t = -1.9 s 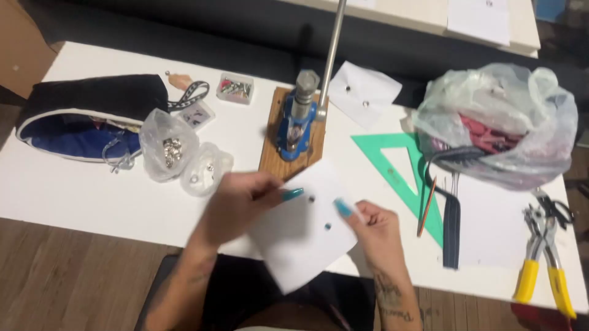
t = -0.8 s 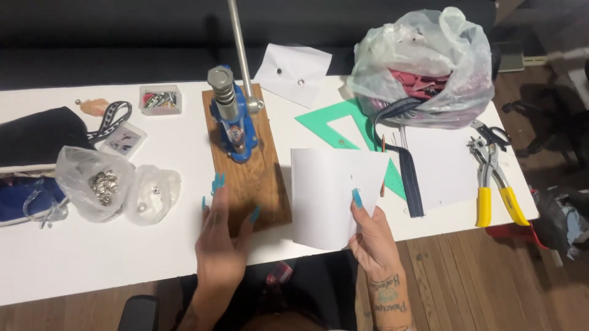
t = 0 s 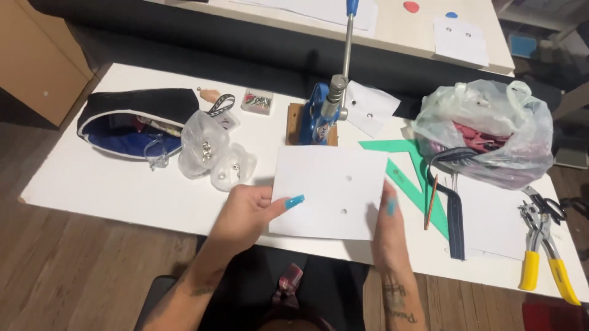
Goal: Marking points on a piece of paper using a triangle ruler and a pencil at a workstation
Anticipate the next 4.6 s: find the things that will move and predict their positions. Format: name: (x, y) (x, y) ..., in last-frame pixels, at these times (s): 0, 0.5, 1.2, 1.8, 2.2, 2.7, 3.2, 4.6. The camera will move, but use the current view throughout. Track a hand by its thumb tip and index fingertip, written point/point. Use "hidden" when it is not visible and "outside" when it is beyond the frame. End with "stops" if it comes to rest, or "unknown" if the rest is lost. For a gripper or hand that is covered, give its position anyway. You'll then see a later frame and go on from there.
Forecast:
white paper sheet with two punched holes: (328, 193) (99, 208) (131, 188) (142, 184) (189, 174) (206, 193) (297, 192) (299, 157)
left hand: (299, 201)/(299, 201) (80, 221)/(81, 222) (102, 194)/(103, 188) (126, 190)/(126, 216) (169, 178)/(145, 215) (190, 197)/(172, 229) (272, 183)/(276, 194) (275, 135)/(273, 150)
right hand: (391, 191)/(381, 171) (263, 176)/(257, 165) (206, 130)/(201, 132) (251, 138)/(246, 126) (347, 155)/(351, 146) (314, 136)/(324, 118) (368, 163)/(347, 164) (334, 137)/(334, 151)

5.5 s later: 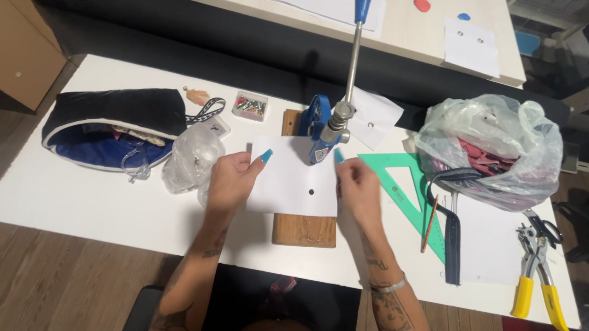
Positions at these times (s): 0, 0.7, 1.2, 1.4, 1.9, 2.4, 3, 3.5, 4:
white paper sheet with two punched holes: (293, 177) (271, 187) (271, 187) (271, 187) (271, 187) (270, 185) (282, 194) (288, 204) (284, 205)
left hand: (262, 162)/(258, 166) (257, 200)/(244, 187) (273, 222)/(259, 194) (265, 225)/(256, 199) (259, 220)/(256, 200) (270, 199)/(280, 142) (270, 176)/(264, 138) (264, 180)/(230, 198) (265, 169)/(228, 186)
right hand: (341, 167)/(337, 174) (227, 191)/(219, 185) (368, 147)/(368, 147) (341, 128)/(346, 138) (358, 127)/(358, 138) (296, 204)/(298, 204) (324, 196)/(322, 200) (342, 209)/(336, 212) (331, 214)/(325, 219)

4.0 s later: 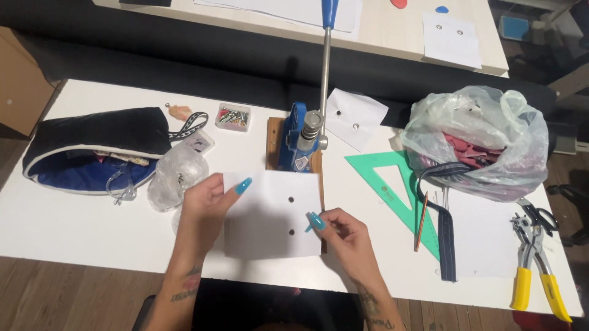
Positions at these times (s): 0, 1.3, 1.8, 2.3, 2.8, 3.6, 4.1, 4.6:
white paper sheet with two punched holes: (272, 215) (284, 188) (280, 185) (279, 183) (281, 185) (280, 184) (281, 187) (283, 188)
metal press lever with blue grip: (327, 55) (327, 55) (327, 55) (327, 55) (327, 55) (327, 55) (327, 55) (342, 79)
left hand: (247, 182)/(210, 203) (253, 159)/(255, 158) (212, 152)/(242, 162) (256, 163)/(252, 165) (257, 166)/(253, 168) (255, 168)/(253, 168) (255, 166)/(247, 178) (256, 166)/(235, 183)
right hand: (317, 222)/(313, 227) (333, 169)/(332, 174) (322, 185)/(320, 188) (325, 176)/(320, 181) (308, 174)/(307, 173) (296, 181)/(300, 171) (364, 19)/(358, 14) outside/(385, 2)

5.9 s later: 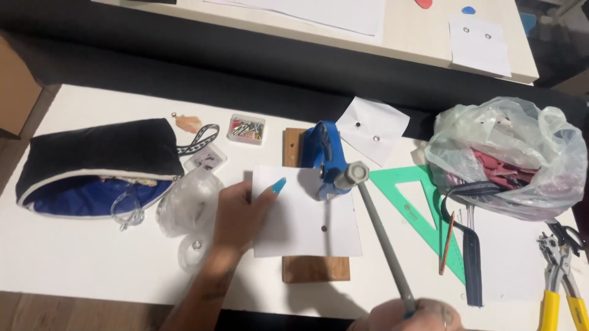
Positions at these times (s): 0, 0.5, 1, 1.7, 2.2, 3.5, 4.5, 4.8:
white paper sheet with two punched holes: (306, 211) (308, 210) (305, 217) (301, 235) (312, 274) (308, 289) stops
metal press lever with blue grip: (391, 262) (403, 253) (370, 69) (364, 76) stops
small clear plastic bag of washers: (195, 249) (195, 249) (195, 249) (195, 249) (195, 249) (228, 210) hidden hidden
left hand: (275, 189)/(268, 203) (281, 185)/(273, 203) (283, 194)/(282, 186) (284, 213)/(280, 217) (292, 245)/(276, 254) (284, 265)/(280, 256) (286, 261)/(267, 280) (282, 260)/(269, 280)
right hand: (421, 297)/(419, 289) outside (381, 30)/(393, 29) (395, 190)/(389, 190) (343, 260)/(340, 251) (223, 202)/(214, 197) (191, 199)/(175, 199) (186, 197)/(178, 195)

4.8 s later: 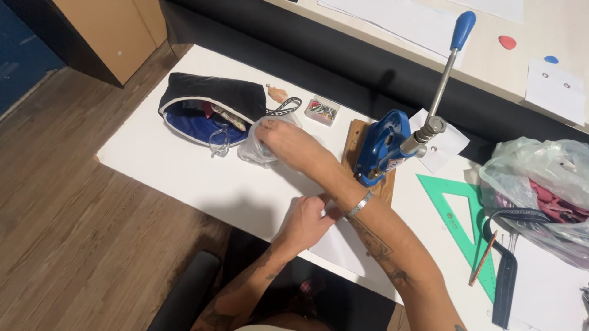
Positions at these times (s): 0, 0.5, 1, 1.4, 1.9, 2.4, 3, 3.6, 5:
white paper sheet with two punched holes: (352, 237) (358, 240) (360, 236) (358, 237) (358, 236) (359, 236) (371, 222) (370, 197) (370, 153)
left hand: (336, 209)/(321, 221) (339, 213)/(328, 217) (336, 212)/(325, 222) (337, 213)/(330, 219) (349, 213)/(332, 216) (351, 207)/(329, 216) (357, 194)/(348, 201) (358, 169)/(352, 174) (365, 160)/(351, 141)
right hand: (267, 144)/(261, 141) (269, 152)/(260, 144) (273, 153)/(265, 147) (279, 166)/(275, 164) (399, 197)/(408, 189) (378, 174)/(386, 169) (412, 223)/(426, 211) (407, 191)/(415, 192) (394, 181)/(396, 186)

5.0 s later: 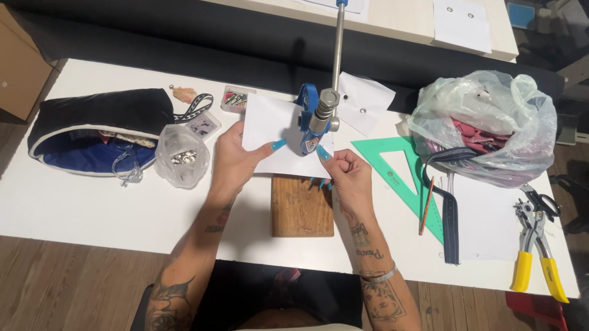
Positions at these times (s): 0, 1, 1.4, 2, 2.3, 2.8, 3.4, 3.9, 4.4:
metal press lever with blue grip: (339, 37) (339, 37) (339, 37) (339, 37) (339, 37) (339, 37) (339, 37) (339, 37) (365, 41)
right hand: (320, 157)/(324, 161) (323, 130)/(335, 130) (329, 134)/(333, 136) (344, 140)/(345, 139) (309, 155)/(313, 154) (307, 158)/(307, 154) (308, 167)/(313, 149) outside outside/(441, 9)

